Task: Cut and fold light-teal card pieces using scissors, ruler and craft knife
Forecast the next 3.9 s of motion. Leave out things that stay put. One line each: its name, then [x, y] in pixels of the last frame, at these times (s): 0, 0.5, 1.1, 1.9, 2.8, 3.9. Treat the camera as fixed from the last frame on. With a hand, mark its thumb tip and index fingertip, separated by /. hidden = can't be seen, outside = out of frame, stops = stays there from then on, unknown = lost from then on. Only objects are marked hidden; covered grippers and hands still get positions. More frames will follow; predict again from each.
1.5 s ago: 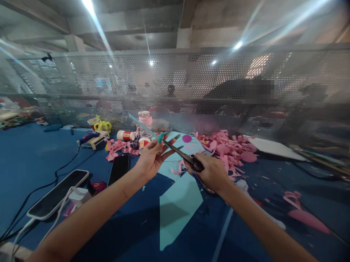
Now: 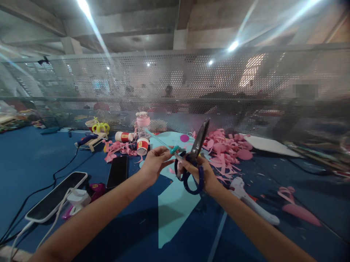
narrow light-teal card strip: [172, 151] [165, 140] [158, 136] [157, 136] [159, 136] [160, 139]
left hand: [175, 151]/[169, 151] [168, 143]/[168, 144] [144, 122]/[140, 123] [143, 122]/[140, 123] [143, 123]/[140, 124] [145, 125]/[142, 126]
right hand: [179, 159]/[182, 164] [181, 160]/[184, 164] [186, 156]/[195, 160] [188, 158]/[197, 159] stops

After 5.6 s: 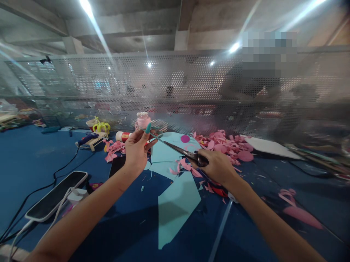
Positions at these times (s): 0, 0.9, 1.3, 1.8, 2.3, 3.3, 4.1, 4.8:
large blue-handled scissors: [189, 155] [190, 156] [188, 155] [195, 154] [190, 159] [201, 163] [200, 170] [198, 172]
narrow light-teal card strip: [164, 142] [166, 143] [168, 143] [171, 149] [168, 147] [163, 140] [166, 156] [165, 158]
left hand: [150, 130]/[147, 130] [154, 133]/[150, 132] [155, 134]/[153, 135] [158, 136]/[155, 137] [174, 149]/[172, 145] [154, 143]/[160, 139] [153, 155]/[158, 152] [153, 155]/[157, 155]
right hand: [190, 158]/[198, 161] [190, 159]/[198, 160] [191, 159]/[198, 160] [184, 161]/[186, 163] [175, 164]/[183, 171] [195, 171]/[206, 174] [196, 178]/[207, 182] [194, 183]/[207, 183]

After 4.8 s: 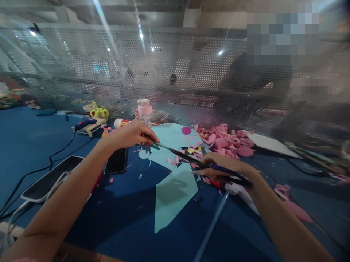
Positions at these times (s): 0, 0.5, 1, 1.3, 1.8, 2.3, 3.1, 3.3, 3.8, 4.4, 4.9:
large blue-handled scissors: [200, 164] [199, 164] [199, 164] [205, 156] [200, 152] [190, 150] [191, 145] [203, 144] [202, 149] [210, 148] [202, 145]
narrow light-teal card strip: [167, 148] [167, 148] [167, 148] [173, 130] [176, 136] [171, 135] [168, 132] [171, 136] [174, 139] [177, 139] [173, 131]
left hand: [154, 144]/[158, 144] [154, 144]/[159, 144] [155, 144]/[159, 141] [161, 132]/[163, 126] [178, 143]/[175, 137] [175, 141]/[169, 136] [177, 141]/[155, 109] [178, 142]/[159, 112] [173, 134]/[167, 118] [171, 137]/[169, 132] [166, 124]/[163, 124]
right hand: [195, 174]/[208, 175] [195, 175]/[210, 176] [195, 174]/[209, 174] [198, 165]/[210, 167] [186, 154]/[192, 156] [185, 155]/[188, 157] [190, 151]/[198, 154] [187, 149]/[194, 151] [186, 158]/[196, 154] [195, 154]/[202, 153] [204, 150]/[212, 152]

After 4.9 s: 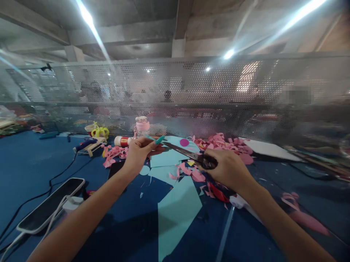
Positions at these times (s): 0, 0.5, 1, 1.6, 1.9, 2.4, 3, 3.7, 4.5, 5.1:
large blue-handled scissors: [197, 157] [198, 157] [197, 158] [196, 157] [194, 157] [193, 158] [193, 159] [209, 155] [187, 165] [192, 161]
narrow light-teal card strip: [168, 146] [168, 145] [168, 147] [168, 148] [168, 148] [167, 149] [168, 150] [167, 149] [163, 151] [159, 153]
left hand: [160, 140]/[159, 140] [159, 140]/[157, 140] [161, 141]/[158, 142] [163, 144]/[160, 144] [163, 144]/[160, 145] [163, 145]/[162, 145] [165, 147]/[162, 146] [161, 142]/[159, 145] [169, 150]/[167, 147] [163, 150]/[160, 134]
right hand: [200, 162]/[207, 164] [200, 161]/[207, 160] [201, 162]/[206, 162] [202, 162]/[204, 161] [201, 163]/[205, 161] [201, 164]/[203, 161] [200, 164]/[203, 162] [195, 154]/[203, 162] [175, 171]/[182, 172] [189, 160]/[188, 176]

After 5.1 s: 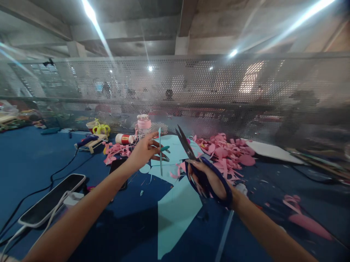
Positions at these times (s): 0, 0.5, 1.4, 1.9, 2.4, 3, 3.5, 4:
large blue-handled scissors: [194, 161] [198, 160] [198, 150] [204, 153] [204, 155] stops
narrow light-teal card strip: [161, 151] [162, 151] [160, 150] [150, 157] [151, 159] stops
left hand: [165, 148]/[162, 133] [165, 148]/[164, 141] [164, 148]/[162, 143] [157, 154]/[159, 150] [156, 157]/[159, 153] stops
right hand: [191, 160]/[189, 175] [188, 161]/[195, 166] [198, 156]/[201, 151] [208, 153]/[209, 148] [211, 153]/[212, 150] [209, 155]/[209, 150] [206, 159]/[206, 152] [209, 158]/[211, 151]

